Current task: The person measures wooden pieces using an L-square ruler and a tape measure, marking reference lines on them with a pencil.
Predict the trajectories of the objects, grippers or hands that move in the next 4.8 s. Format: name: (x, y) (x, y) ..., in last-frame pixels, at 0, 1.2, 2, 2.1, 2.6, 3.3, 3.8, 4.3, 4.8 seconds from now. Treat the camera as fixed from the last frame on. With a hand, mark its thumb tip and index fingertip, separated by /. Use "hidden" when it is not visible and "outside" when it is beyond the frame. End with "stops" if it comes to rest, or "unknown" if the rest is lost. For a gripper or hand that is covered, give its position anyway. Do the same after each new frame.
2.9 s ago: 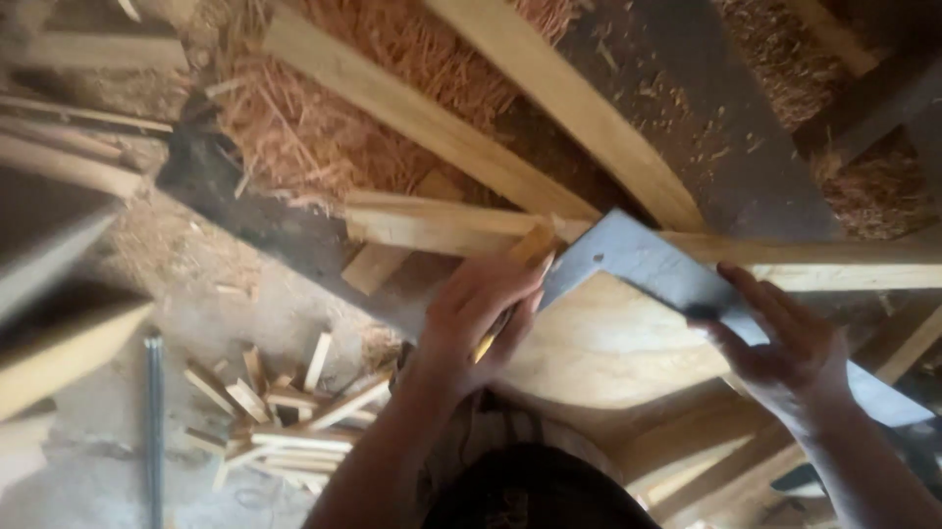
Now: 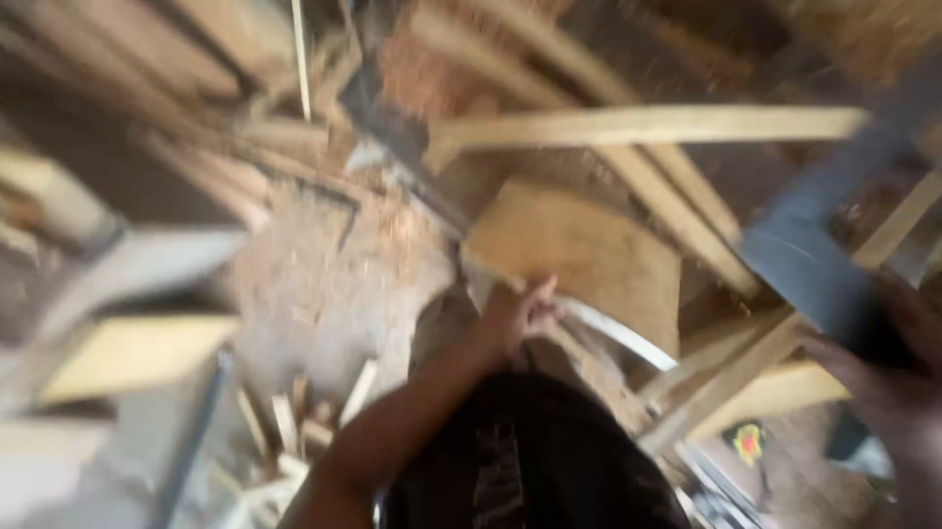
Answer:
metal L-square ruler: (817, 279) (597, 320) outside outside outside (539, 334) (544, 301) stops
yellow pencil: hidden (485, 245) (782, 392) (779, 397) (663, 96) hidden hidden hidden hidden
long curved wooden piece: (773, 345) (773, 345) (852, 399) (862, 398) (760, 191) (742, 151) stops
left hand: (535, 284)/(541, 289) (511, 229)/(503, 237) (799, 476)/(804, 404) (787, 465)/(803, 402) (642, 162)/(661, 122) (503, 312)/(512, 316) (522, 275)/(529, 277) (520, 277)/(527, 267) (526, 287)/(538, 296)
right hand: (797, 343)/(836, 303) (595, 369)/(629, 343) outside outside outside (549, 372)/(566, 334) (556, 346)/(558, 307) (545, 344)/(559, 311) (547, 337)/(560, 310)

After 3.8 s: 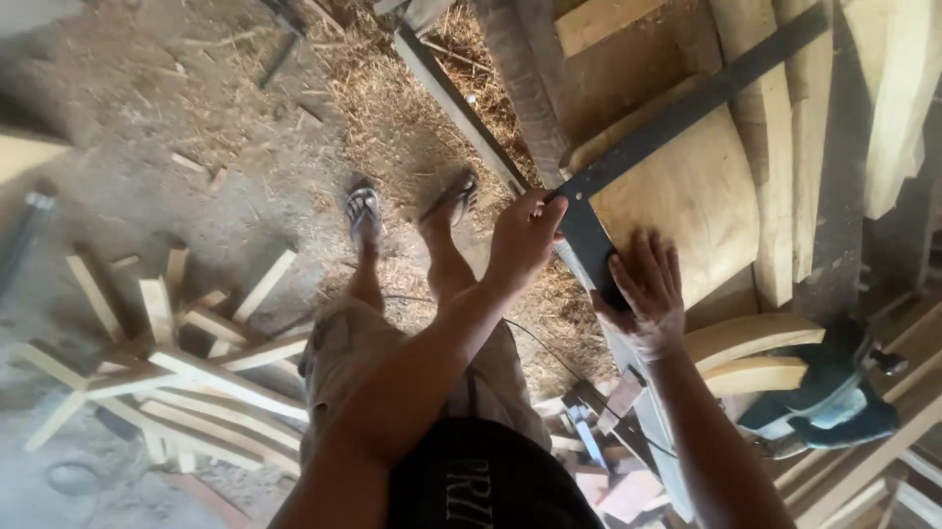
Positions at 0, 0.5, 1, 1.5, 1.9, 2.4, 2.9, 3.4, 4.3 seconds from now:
metal L-square ruler: (586, 238) (581, 242) (582, 236) (581, 234) (576, 224) (560, 226) (554, 219) (570, 207) (608, 231)
yellow pencil: hidden hidden hidden hidden (452, 200) (642, 72) (626, 86) (483, 197) hidden
left hand: (563, 200)/(563, 199) (560, 202)/(563, 185) (560, 214)/(564, 221) (557, 208)/(562, 213) (492, 181)/(489, 145) (669, 64)/(673, 46) (652, 78)/(655, 67) (512, 189)/(508, 168) (250, 360)/(252, 356)
right hand: (589, 291)/(612, 253) (579, 290)/(606, 254) (580, 280)/(605, 252) (577, 278)/(607, 246) (580, 280)/(608, 241) (582, 267)/(599, 232) (580, 267)/(595, 228) (587, 270)/(612, 225) (630, 292)/(637, 262)

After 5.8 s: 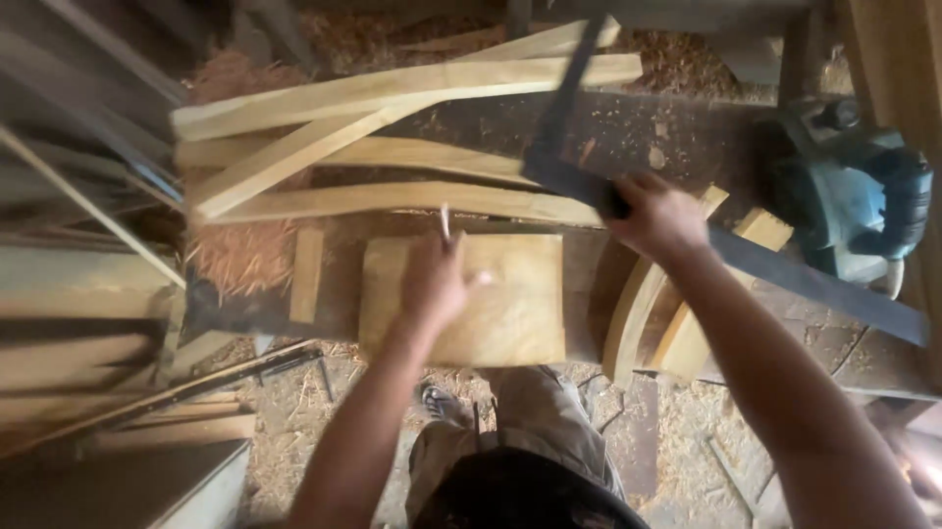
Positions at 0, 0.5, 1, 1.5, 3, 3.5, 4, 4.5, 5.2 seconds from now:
metal L-square ruler: (574, 181) (594, 157) (541, 138) (527, 141) (301, 341) (283, 357) (284, 371) (266, 346) (328, 287)
yellow pencil: (445, 225) (459, 218) (411, 226) (295, 282) hidden hidden (252, 331) (270, 308) hidden
wide curved wooden board: (465, 298) (452, 298) (419, 267) (397, 300) (440, 253) (353, 269) (368, 289) (382, 262) (477, 230)
left hand: (490, 277)/(460, 247) (471, 302)/(455, 256) (431, 298)/(409, 256) (348, 320)/(302, 273) (313, 369)/(321, 384) (302, 353)/(315, 359) (273, 338)/(295, 346) (287, 327)/(303, 338) (324, 351)/(330, 360)
right hand: (599, 214)/(612, 179) (628, 215)/(677, 142) (561, 184)/(599, 122) (538, 164)/(571, 157) (330, 300)/(340, 223) (311, 289)/(301, 223) (312, 274)/(299, 206) (325, 274)/(320, 211) (358, 274)/(364, 216)

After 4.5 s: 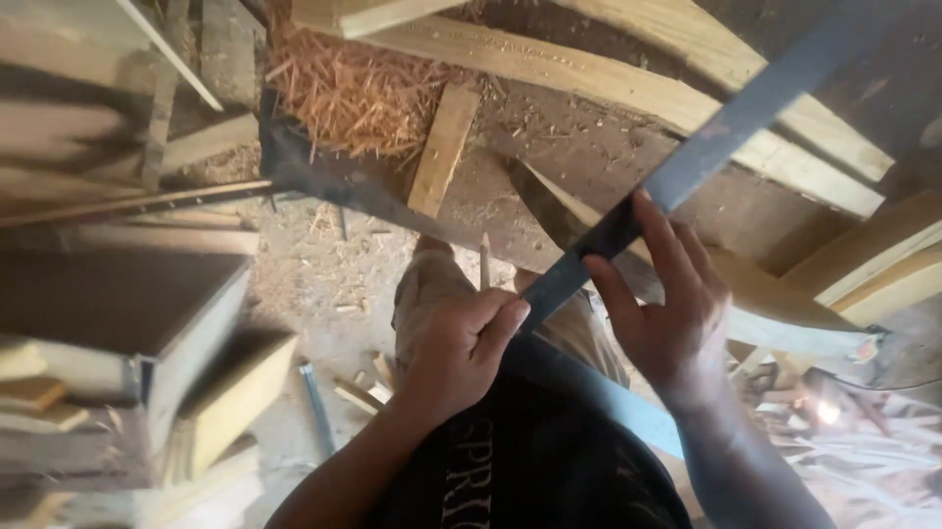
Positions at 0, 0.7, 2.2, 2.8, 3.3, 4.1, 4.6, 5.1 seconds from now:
metal L-square ruler: (537, 353) (540, 325) (577, 354) (650, 406) (757, 344) (760, 201) (794, 206) (794, 206)
yellow pencil: (484, 267) hidden (524, 273) (769, 364) (793, 382) (851, 349) (838, 364) (823, 359)
wide curved wooden board: (692, 279) (803, 262) (698, 316) (832, 381) (832, 381) (832, 381) (797, 273) (778, 286)
left hand: (520, 308)/(520, 314) (524, 323)/(522, 329) (557, 315)/(556, 317) (786, 438)/(754, 426) (812, 411)/(813, 352) (871, 352)/(862, 337) (866, 334)/(836, 359) (848, 327)/(820, 357)
right hand: (591, 261)/(644, 194) (643, 277)/(693, 214) (598, 278)/(651, 215) (694, 477)/(742, 397) (819, 420)/(819, 399) (797, 256)/(850, 198) (779, 333)/(795, 294) (760, 324)/(776, 291)

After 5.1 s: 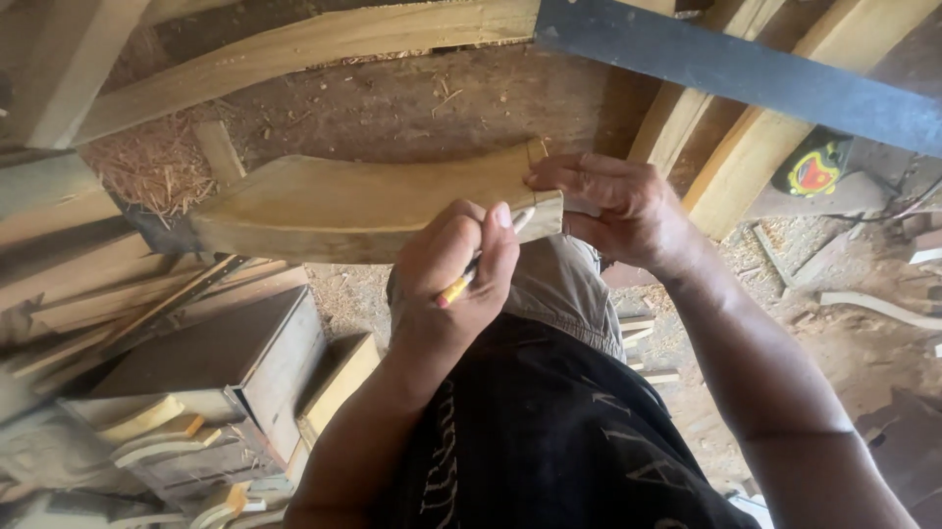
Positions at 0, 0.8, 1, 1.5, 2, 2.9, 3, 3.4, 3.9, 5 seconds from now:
yellow pencil: (483, 260) (503, 282) (500, 264) (503, 329) (499, 321) (497, 292) (502, 307) (499, 298) (499, 300) (129, 281)
wide curved wooden board: (380, 209) (391, 269) (390, 253) (389, 258) (382, 262) (384, 265) (386, 262) (388, 261) (391, 260) (365, 252)
left hand: (510, 210)/(478, 259) (531, 231)/(504, 279) (516, 216)/(499, 266) (526, 279)/(509, 311) (526, 272)/(503, 312) (519, 247)/(499, 295) (526, 257)/(500, 307) (522, 251)/(493, 301) (529, 252)/(504, 303) (168, 260)/(164, 256)
right hand: (559, 218)/(538, 178) (565, 221)/(549, 180) (561, 219)/(554, 194) (562, 260)/(554, 217) (554, 263)/(547, 220) (553, 262)/(545, 217) (551, 262)/(544, 224) (558, 261)/(550, 218) (552, 261)/(543, 230) (366, 293)/(363, 244)

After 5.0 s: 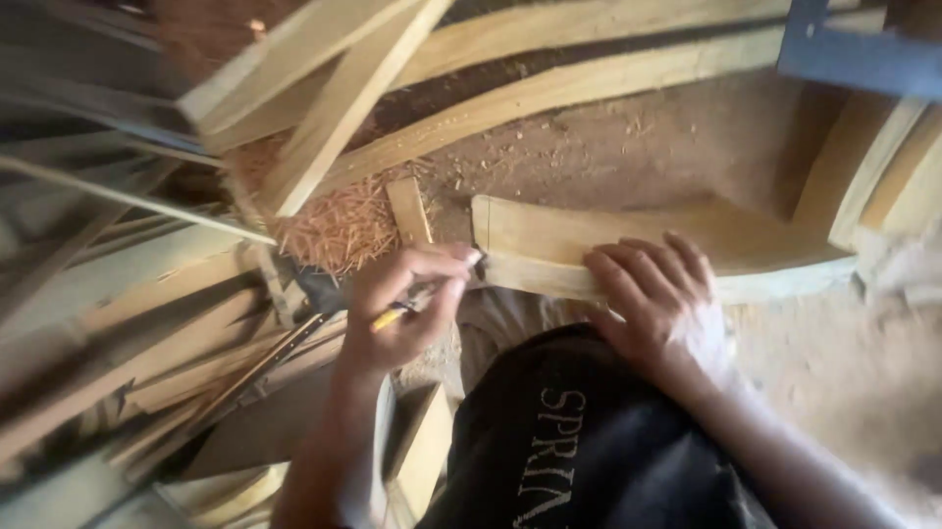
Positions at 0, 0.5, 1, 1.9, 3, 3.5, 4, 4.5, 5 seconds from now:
yellow pencil: (424, 294) (413, 283) (416, 287) (424, 260) hidden (515, 319) (634, 247) (723, 263) hidden
wide curved wooden board: (662, 253) (646, 246) (638, 259) (647, 265) (581, 302) (647, 346) (694, 343) (725, 347) (768, 389)
left hand: (453, 274)/(453, 270) (455, 271)/(432, 268) (455, 280)/(438, 278) (462, 259)/(449, 261) (493, 331)/(498, 307) (547, 350)/(536, 327) (620, 284)/(620, 268) (704, 296)/(698, 262) (803, 191)/(765, 167)
right hand: (584, 305)/(595, 256) (589, 285)/(582, 257) (583, 289)/(586, 259) (576, 278)/(591, 252) (585, 407)/(644, 338) (716, 406)/(709, 374) (735, 428)/(738, 411) (733, 428)/(731, 403) (734, 444)/(724, 421)

